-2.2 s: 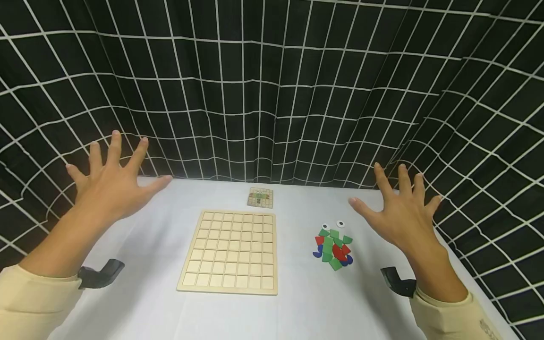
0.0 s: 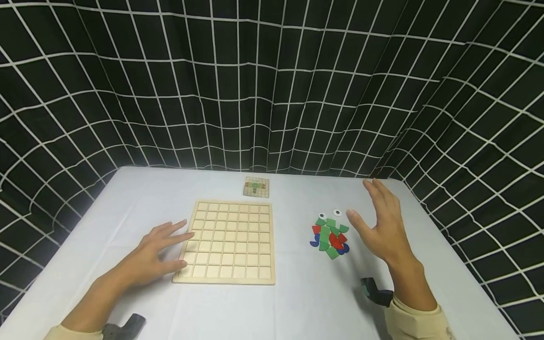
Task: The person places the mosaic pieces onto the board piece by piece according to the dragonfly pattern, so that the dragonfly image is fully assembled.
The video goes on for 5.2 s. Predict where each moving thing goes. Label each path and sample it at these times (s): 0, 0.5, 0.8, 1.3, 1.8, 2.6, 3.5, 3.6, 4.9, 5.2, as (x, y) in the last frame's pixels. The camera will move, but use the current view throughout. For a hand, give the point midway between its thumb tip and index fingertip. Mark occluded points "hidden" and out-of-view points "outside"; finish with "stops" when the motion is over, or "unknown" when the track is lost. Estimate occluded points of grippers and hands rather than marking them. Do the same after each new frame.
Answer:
round white eye piece: (337, 212) (337, 212) (337, 212) (337, 212) (337, 212) (337, 212) (337, 213) (337, 213) (338, 200) (327, 198)
right hand: (361, 197) (359, 198) (361, 198) (360, 201) (357, 211) (353, 224) (345, 215) (344, 214) (342, 201) (330, 199)

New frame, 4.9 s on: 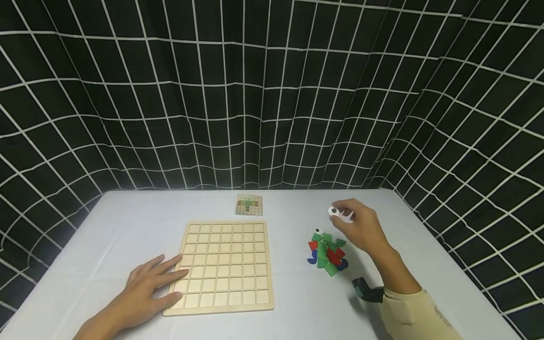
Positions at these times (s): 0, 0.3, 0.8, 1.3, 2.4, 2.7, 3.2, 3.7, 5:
round white eye piece: (333, 212) (322, 210) (286, 209) (247, 206) (214, 227) (214, 231) (215, 235) stops
right hand: (337, 212) (325, 211) (289, 210) (251, 207) (217, 228) (217, 232) (217, 236) (218, 233) (293, 212)

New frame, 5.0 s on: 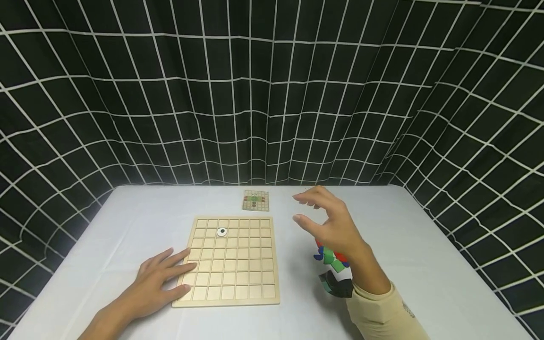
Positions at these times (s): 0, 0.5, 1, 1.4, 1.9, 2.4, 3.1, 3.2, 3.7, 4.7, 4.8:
round white eye piece: (324, 227) (324, 227) (324, 227) (324, 227) (324, 227) (323, 223) (327, 215) (329, 212) (327, 203) (282, 200) (276, 200)
right hand: (299, 209) (324, 203) (327, 206) (328, 212) (327, 221) (329, 221) (331, 217) (333, 214) (333, 205) (287, 204) (281, 202)

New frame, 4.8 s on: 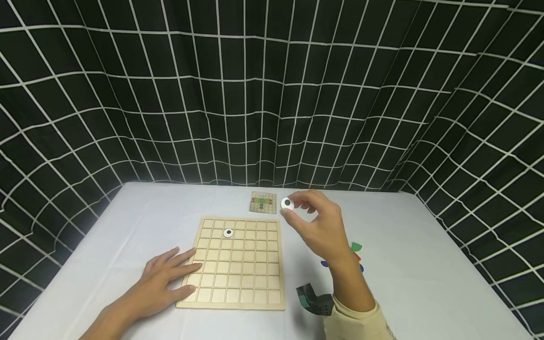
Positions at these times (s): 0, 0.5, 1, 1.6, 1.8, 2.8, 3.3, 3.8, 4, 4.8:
round white eye piece: (287, 204) (261, 205) (246, 212) (241, 223) (240, 227) (240, 232) stops
right hand: (291, 207) (265, 207) (249, 213) (243, 225) (244, 229) (243, 233) (244, 230) (262, 212) (278, 212) (331, 211)

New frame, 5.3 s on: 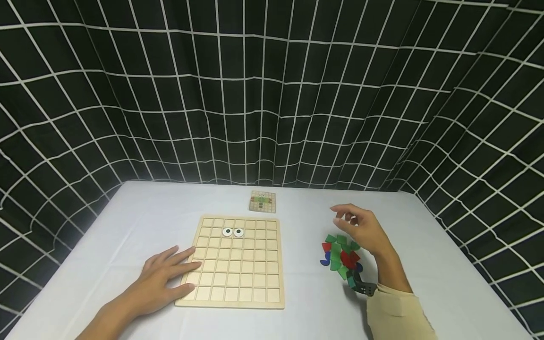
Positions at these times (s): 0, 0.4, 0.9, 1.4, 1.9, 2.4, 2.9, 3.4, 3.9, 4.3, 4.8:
green quarter-circle mosaic piece: (331, 239) (331, 239) (329, 239) (330, 235) (329, 234) (328, 230) (328, 216) (322, 210) (293, 210) (266, 212) (240, 217)
right hand: (338, 216) (334, 227) (334, 236) (338, 231) (334, 233) (336, 229) (337, 218) (331, 212) (303, 211) (275, 213) (249, 217)

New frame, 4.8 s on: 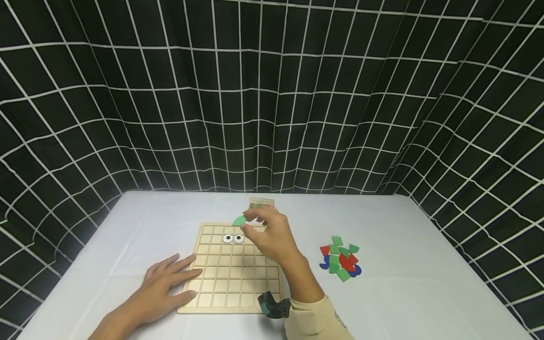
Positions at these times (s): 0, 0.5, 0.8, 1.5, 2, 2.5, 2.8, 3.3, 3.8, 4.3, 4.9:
green quarter-circle mosaic piece: (240, 221) (228, 229) (226, 238) (226, 248) stops
right hand: (248, 221) (235, 229) (233, 237) (233, 246) (234, 247) (239, 224) (250, 215) (274, 218) (324, 213) (349, 218) (356, 230)

